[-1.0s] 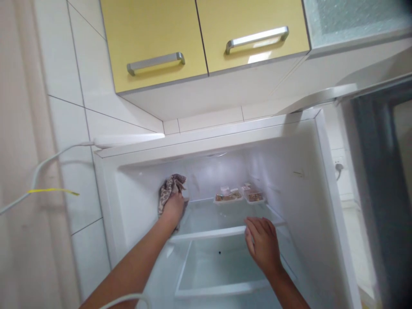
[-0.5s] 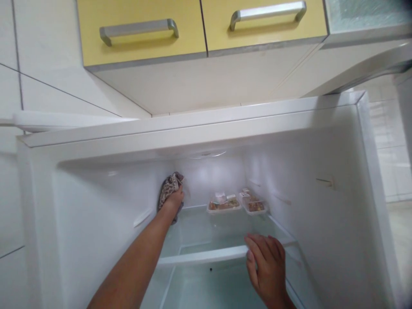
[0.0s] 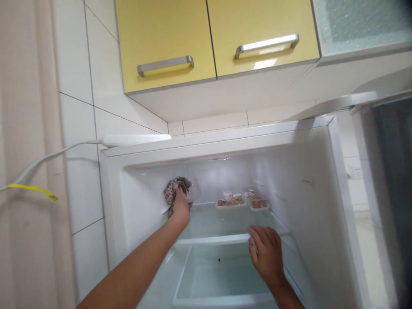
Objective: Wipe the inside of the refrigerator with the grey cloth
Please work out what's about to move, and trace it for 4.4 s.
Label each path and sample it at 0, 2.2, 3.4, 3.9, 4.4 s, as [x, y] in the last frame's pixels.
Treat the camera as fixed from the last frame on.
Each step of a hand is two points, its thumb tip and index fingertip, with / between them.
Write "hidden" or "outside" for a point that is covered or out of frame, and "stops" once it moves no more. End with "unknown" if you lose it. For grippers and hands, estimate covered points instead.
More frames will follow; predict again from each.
grey patterned cloth: [177, 192] [177, 201] [177, 178] [182, 178] [173, 198]
left hand: [190, 203]/[192, 196] [190, 221]/[188, 214] [184, 189]/[185, 184] [191, 189]/[191, 186] [184, 213]/[184, 215]
right hand: [253, 239]/[247, 231] [259, 244]/[247, 231] [260, 245]/[247, 232] unknown

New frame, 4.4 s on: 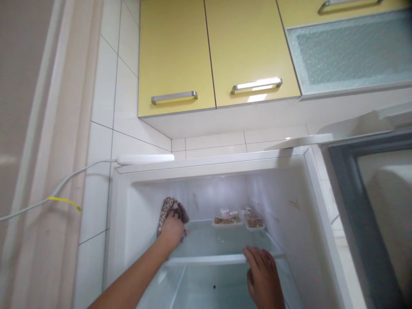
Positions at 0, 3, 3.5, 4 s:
grey patterned cloth: [172, 213] [219, 185] [235, 186] [196, 193]
left hand: [182, 230]/[181, 232] [225, 192]/[226, 182] [237, 192]/[241, 188] [199, 200]/[198, 190]

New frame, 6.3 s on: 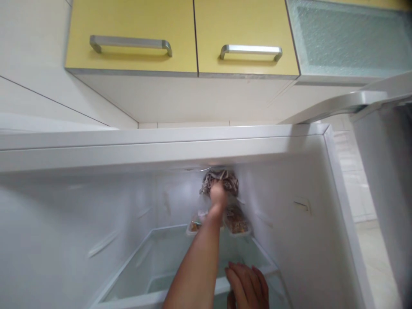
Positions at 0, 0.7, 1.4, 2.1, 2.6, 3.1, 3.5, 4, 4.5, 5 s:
grey patterned cloth: [219, 183] [263, 197] [253, 195] [232, 188] [233, 189] [269, 204] [258, 201] [238, 192] [235, 192] [249, 196]
left hand: [224, 186]/[226, 179] [278, 211]/[268, 189] [194, 247]/[198, 226] unknown
right hand: [237, 289]/[225, 273] [257, 280]/[239, 246] [247, 203]/[236, 190] [228, 190]/[223, 186] [233, 193]/[227, 187] [253, 216]/[249, 196] [249, 214]/[242, 195] [233, 201]/[229, 194] [228, 198]/[228, 194] [239, 193]/[239, 188]

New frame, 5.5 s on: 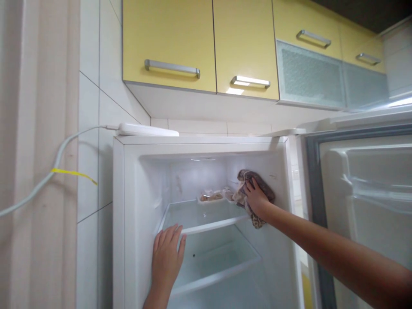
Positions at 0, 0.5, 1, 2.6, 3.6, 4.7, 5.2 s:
grey patterned cloth: [254, 194] [248, 191] [262, 199] [232, 179] [235, 199] [229, 163] [244, 163]
right hand: [247, 203]/[243, 198] [245, 207]/[240, 202] [257, 213]/[250, 204] [223, 186]/[224, 185] [247, 183]/[229, 186] [225, 147]/[219, 148] [244, 149]/[236, 146]

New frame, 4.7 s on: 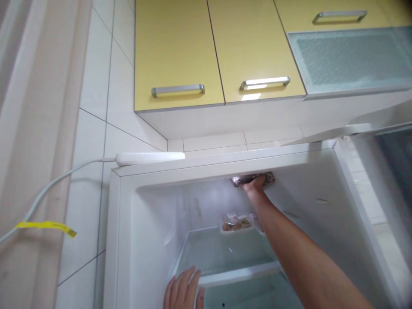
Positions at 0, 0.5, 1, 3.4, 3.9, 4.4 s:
grey patterned cloth: [253, 179] [273, 180] hidden hidden [189, 195] [195, 196]
right hand: [246, 161]/[238, 162] [271, 162]/[259, 159] unknown

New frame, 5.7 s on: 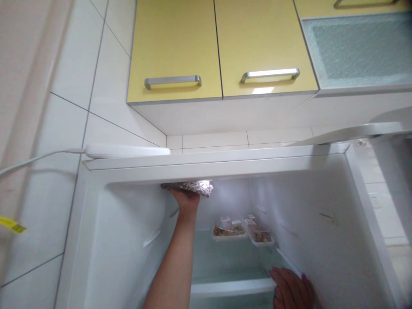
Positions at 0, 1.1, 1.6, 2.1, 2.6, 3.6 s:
grey patterned cloth: [188, 186] [287, 190] [230, 189] [193, 189] [253, 186] [216, 184]
left hand: [169, 182]/[180, 171] [242, 178]/[270, 154] unknown

